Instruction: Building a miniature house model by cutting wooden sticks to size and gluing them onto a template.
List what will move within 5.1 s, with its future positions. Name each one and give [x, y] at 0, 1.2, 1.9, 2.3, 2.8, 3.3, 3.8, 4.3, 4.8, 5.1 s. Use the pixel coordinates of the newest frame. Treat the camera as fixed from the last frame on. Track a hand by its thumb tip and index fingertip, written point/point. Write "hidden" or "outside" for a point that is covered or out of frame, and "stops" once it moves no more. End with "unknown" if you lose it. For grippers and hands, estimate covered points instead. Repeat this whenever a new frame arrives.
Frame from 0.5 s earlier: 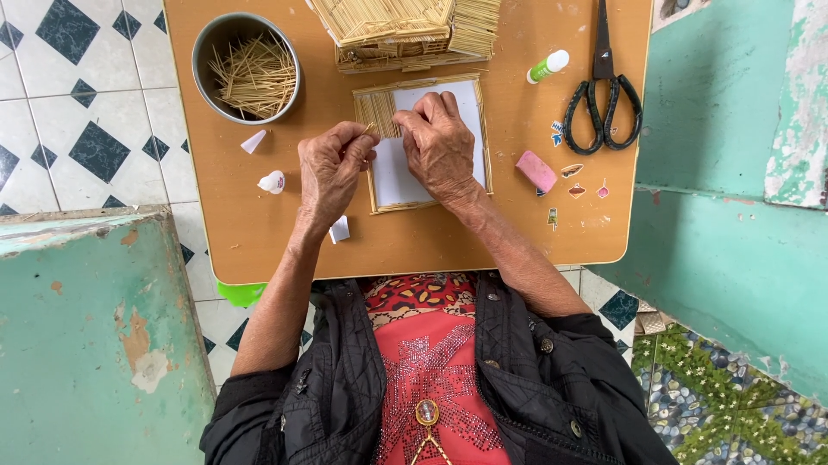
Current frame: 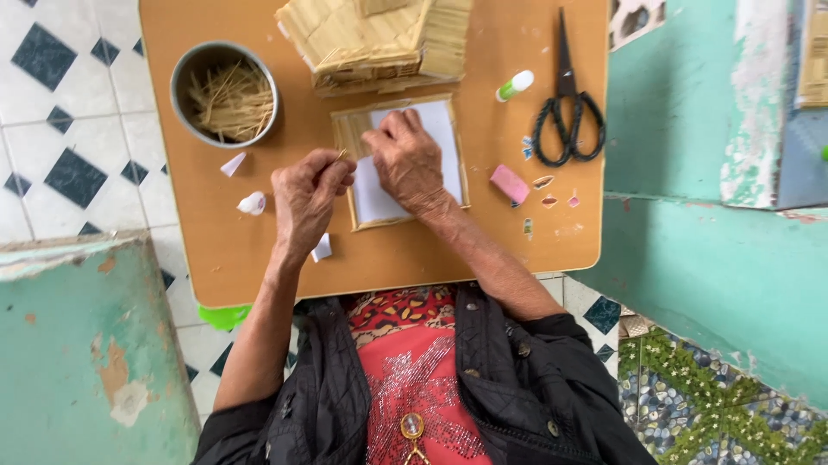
small bunch of thin wooden sticks: [342, 154] [333, 169] [344, 171] [341, 171] [341, 173] [339, 174] [337, 175] [329, 183] [328, 190] [330, 194]
left hand: [347, 159]/[352, 165] [334, 172]/[341, 176] [344, 175]/[351, 180] [341, 177]/[348, 180] [340, 180]/[348, 183] [338, 180]/[347, 183] [338, 182]/[347, 185] [330, 186]/[339, 193] [328, 197]/[339, 199] [331, 201]/[341, 203]
right hand: [373, 137]/[372, 145] [382, 137]/[370, 136] [377, 134]/[368, 137] [376, 131]/[364, 134] [375, 130]/[362, 130] [376, 140]/[348, 115] [368, 142]/[339, 122] [367, 144]/[339, 129] [369, 137]/[345, 124] [362, 141]/[340, 133]

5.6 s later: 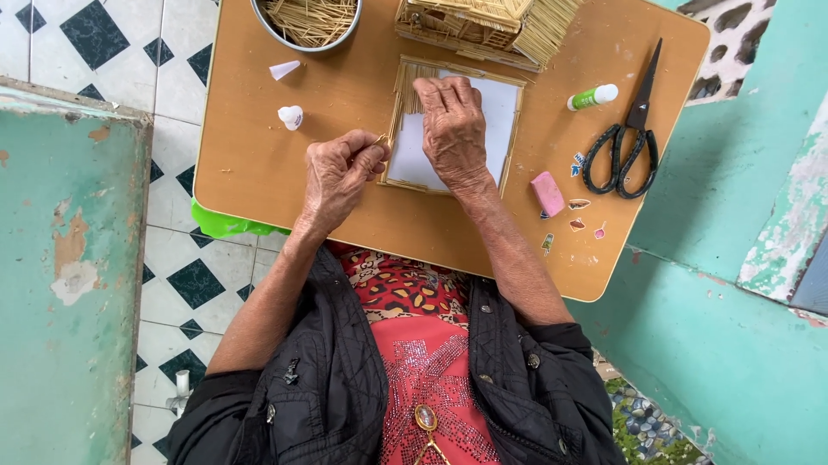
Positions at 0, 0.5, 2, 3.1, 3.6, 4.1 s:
small bunch of thin wooden sticks: [380, 138] [390, 138] [441, 148] [439, 159] [426, 140] [410, 139]
single thin wooden stick: hidden hidden [451, 141] [449, 157] [468, 127] [453, 112]
left hand: [379, 146]/[388, 154] [389, 142]/[395, 150] [445, 156]/[452, 162] [442, 160]/[446, 161] [420, 144]/[424, 144] [404, 140]/[409, 143]
right hand: [434, 105]/[418, 83] [423, 102]/[409, 88] [458, 131]/[454, 133] [454, 149]/[462, 160] [484, 127]/[487, 140] [464, 104]/[464, 123]

